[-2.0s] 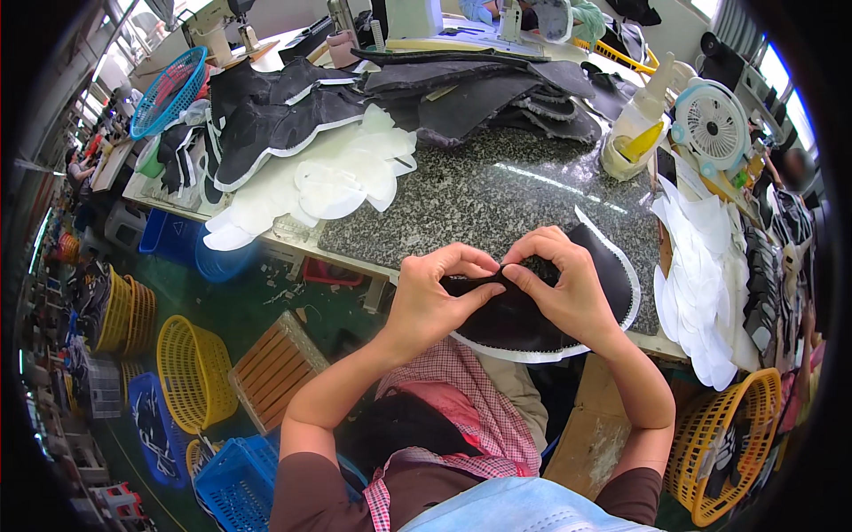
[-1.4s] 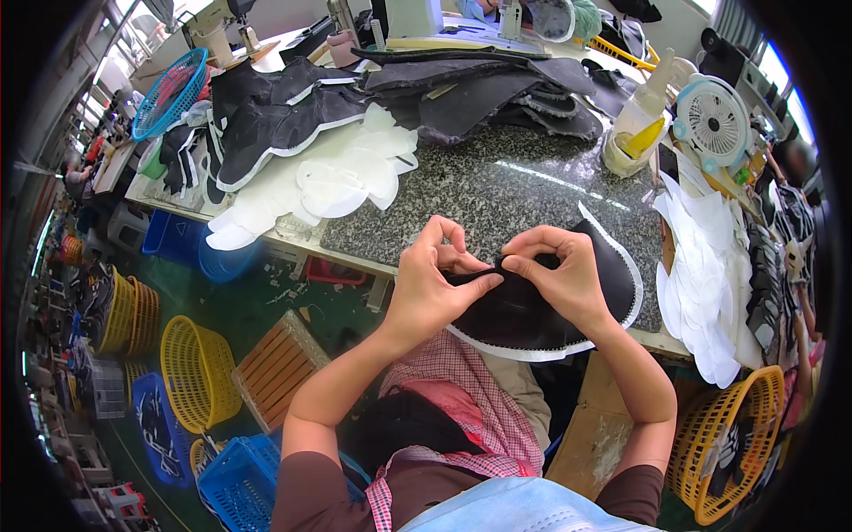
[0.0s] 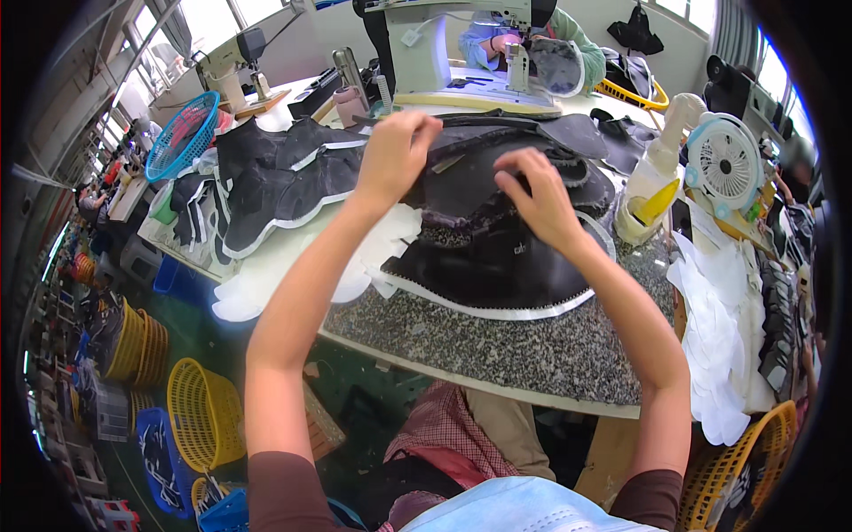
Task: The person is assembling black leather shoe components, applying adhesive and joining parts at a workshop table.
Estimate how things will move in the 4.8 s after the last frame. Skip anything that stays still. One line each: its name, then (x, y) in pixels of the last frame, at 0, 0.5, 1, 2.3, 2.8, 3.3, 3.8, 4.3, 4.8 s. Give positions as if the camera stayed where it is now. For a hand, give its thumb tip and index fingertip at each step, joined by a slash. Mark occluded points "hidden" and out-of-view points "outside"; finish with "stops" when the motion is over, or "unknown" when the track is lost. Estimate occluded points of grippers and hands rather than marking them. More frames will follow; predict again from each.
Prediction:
dark and grey fur lining piece: (473, 121) (492, 118) (482, 73) (529, 386) (526, 388) (522, 409) (549, 400) (541, 399) (535, 408)
left hand: (445, 136)/(437, 133) (477, 124)/(471, 117) (444, 51)/(457, 50) (496, 420)/(512, 394) (558, 368)/(557, 333) (565, 371)/(559, 363) (518, 368)/(508, 355) (503, 370)/(496, 365) (496, 374)/(485, 375)
right hand: (499, 190)/(503, 174) (481, 158)/(489, 137) (482, 160)/(489, 141) (622, 344)/(608, 346) (580, 352)/(582, 341) (587, 359)/(588, 353) (614, 332)/(613, 309) (518, 367)/(552, 361) (503, 384)/(517, 363)

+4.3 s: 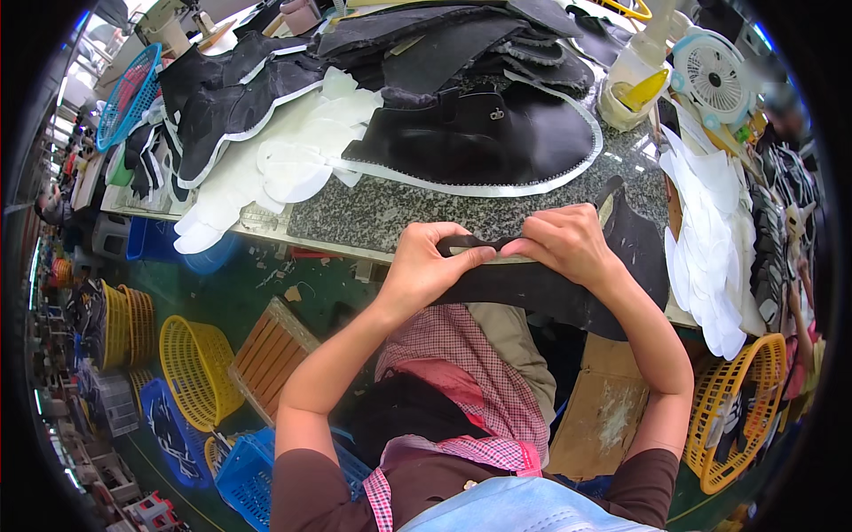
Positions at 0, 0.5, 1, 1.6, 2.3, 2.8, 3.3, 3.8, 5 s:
black leather shoe upper with white trim: (477, 142) (477, 142) (477, 142) (477, 142) (473, 97) (592, 418) (507, 442) (499, 442) (489, 409)
dark and grey fur lining piece: (539, 286) (536, 297) (540, 286) (539, 296) (530, 281) (460, 383) (473, 380) (460, 383) (498, 346)
left hand: (491, 256)/(483, 252) (483, 260)/(472, 262) (471, 259)/(469, 257) (475, 257)/(472, 258) (463, 263)/(471, 265) (470, 341)/(476, 337) (458, 353)/(470, 360) (440, 349)/(453, 364) (437, 350)/(463, 361)
right hand: (508, 252)/(545, 244) (494, 270)/(507, 246) (492, 265)/(498, 260) (489, 257)/(493, 243) (541, 77)/(534, 32) (681, 430)/(662, 409) (527, 432)/(523, 412) (499, 424)/(501, 408) (488, 379)/(489, 382)

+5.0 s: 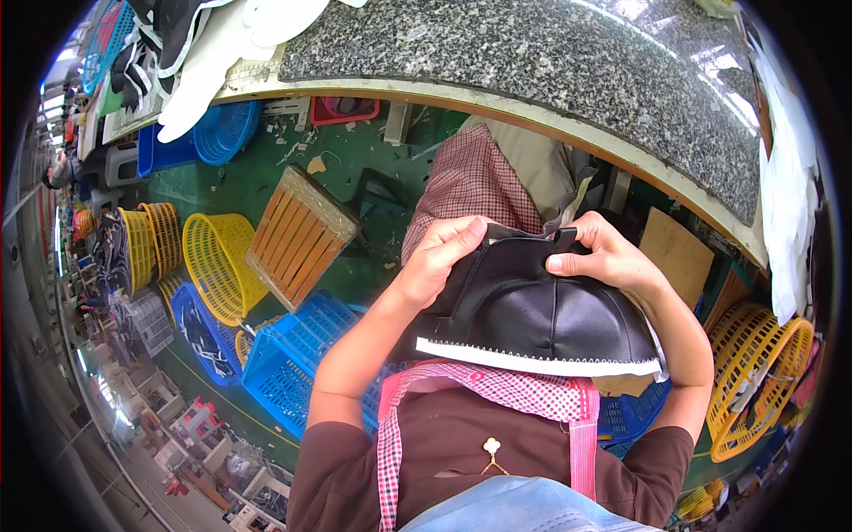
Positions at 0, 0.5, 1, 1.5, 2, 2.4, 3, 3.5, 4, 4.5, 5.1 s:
black leather shoe upper with white trim: (539, 306) (538, 304) (541, 330) (552, 351) (525, 350) (528, 337) (490, 331) (492, 315) (504, 315) (484, 317) (478, 329)
dark and grey fur lining piece: (559, 223) (559, 220) (574, 214) (578, 229) (574, 244) (564, 214) (525, 199) (410, 351) (409, 350) (511, 171) (528, 176)
left hand: (479, 220)/(511, 238) (480, 224)/(511, 240) (505, 266)/(503, 257) (511, 303)/(522, 277) (511, 283)/(519, 261) (499, 281)/(497, 270) (455, 292)/(450, 274) (461, 285)/(442, 257) (458, 287)/(452, 261) (451, 299)/(456, 276) (459, 316)/(466, 292)
right hand: (543, 267)/(542, 269) (542, 269)/(542, 274) (548, 288)/(555, 276) (562, 313)/(595, 297) (555, 324)/(585, 320) (557, 295)/(579, 278) (520, 306)/(497, 258) (506, 274)/(508, 247) (492, 284)/(497, 249) (514, 274)/(518, 226) (522, 281)/(529, 263)

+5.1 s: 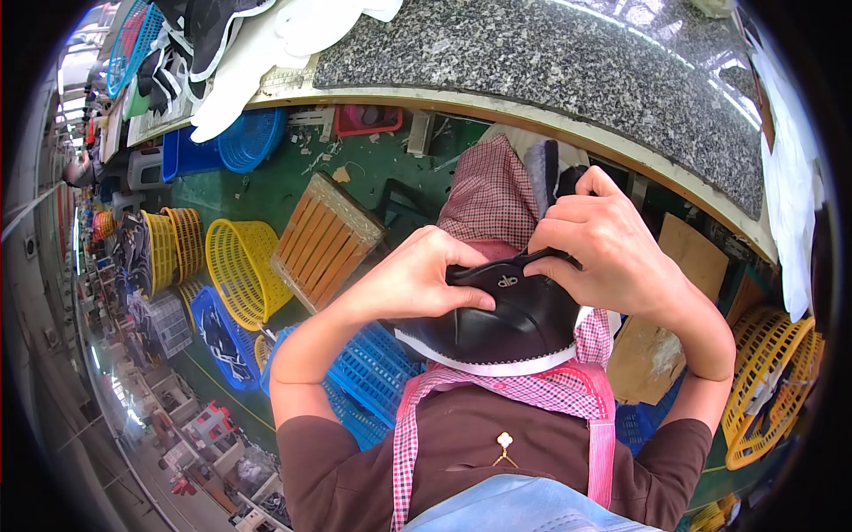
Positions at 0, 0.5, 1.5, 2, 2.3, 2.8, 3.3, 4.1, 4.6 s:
black leather shoe upper with white trim: (499, 323) (497, 326) (527, 320) (519, 318) (527, 312) (509, 322) (511, 308) (520, 295) (516, 299)
dark and grey fur lining piece: (543, 176) (551, 185) (421, 339) (557, 209) (531, 217) (553, 227) (546, 214) (547, 200) (552, 198)
left hand: (481, 310)/(487, 287) (490, 300)/(504, 276) (495, 303)/(499, 277) (517, 285)/(513, 264) (506, 251)/(500, 241) (512, 262)/(516, 241) (512, 241)/(511, 227) (517, 232)/(519, 220) (527, 191)/(517, 204)
right hand: (540, 273)/(546, 255) (545, 269)/(547, 247) (535, 256)/(541, 237) (564, 216)/(548, 175) (568, 202)/(577, 215) (563, 220)/(567, 230) (567, 251)/(569, 221) (556, 222)/(570, 212) (556, 247)/(564, 232)

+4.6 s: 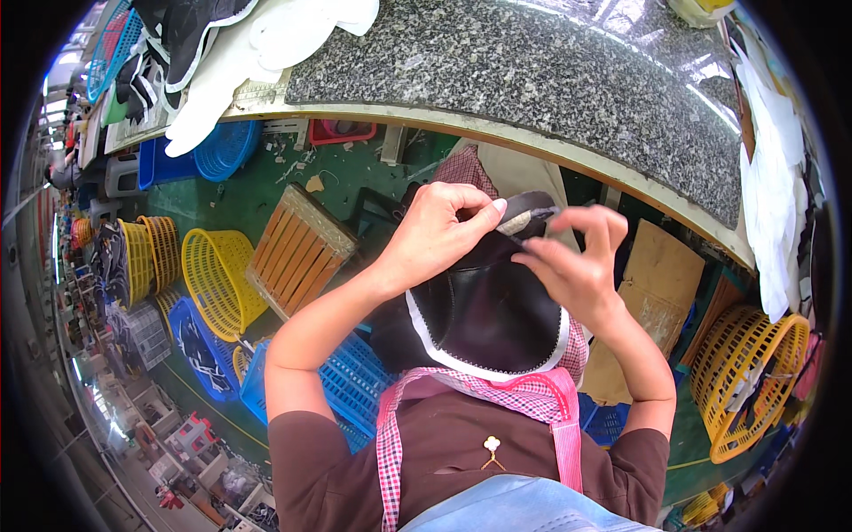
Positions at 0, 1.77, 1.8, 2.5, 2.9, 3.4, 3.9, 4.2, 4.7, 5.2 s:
black leather shoe upper with white trim: (490, 313) outside (686, 99) (587, 128) (566, 127) (578, 119) (580, 106) (567, 112) stops
dark and grey fur lining piece: (526, 213) (536, 50) (527, 46) (535, 53) (527, 57) (540, 48) (545, 33) stops
left hand: (501, 206)/(491, 218) (569, 111)/(552, 97) (557, 96)/(541, 89) (564, 129)/(552, 103) (553, 146)/(562, 114) (532, 135)/(548, 88) (516, 93)/(550, 76) (487, 87)/(537, 80) (480, 96)/(524, 90) (485, 96)/(550, 100)
right hand: (530, 261)/(538, 247) (617, 131)/(604, 104) (617, 137)/(602, 109) (606, 161)/(592, 118) (583, 116)/(598, 107) (612, 102)/(611, 108) (616, 88)/(611, 91) (604, 111)/(620, 118) (599, 113)/(623, 123) (597, 124)/(621, 124)

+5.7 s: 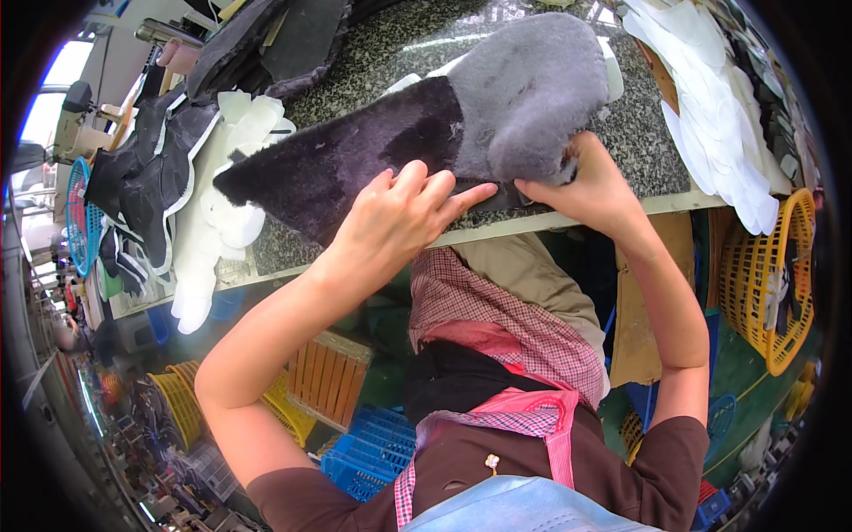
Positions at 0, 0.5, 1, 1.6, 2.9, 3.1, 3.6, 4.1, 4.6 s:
black leather shoe upper with white trim: (495, 197) (502, 199) (500, 208) (523, 199) (523, 270) (568, 339) (512, 367) (535, 362) (463, 221)
dark and grey fur lining piece: (433, 130) (442, 131) (445, 133) (441, 128) (619, 227) (654, 321) (479, 446) (472, 396) (480, 330)
left hand: (418, 209)/(494, 182) (412, 215)/(481, 181) (423, 209)/(509, 186) (447, 228)/(496, 190) (479, 216)/(450, 189) (514, 325)/(473, 307) (466, 327)/(451, 321) (514, 305)/(505, 292) (354, 295)/(363, 252)
right hand: (524, 177)/(539, 159) (532, 182)/(548, 169) (514, 188)/(508, 153) (537, 187)/(548, 156) (613, 133)/(631, 103) (643, 193)/(647, 155) (565, 263)/(554, 258) (496, 244)/(488, 251) (592, 309)/(605, 207)

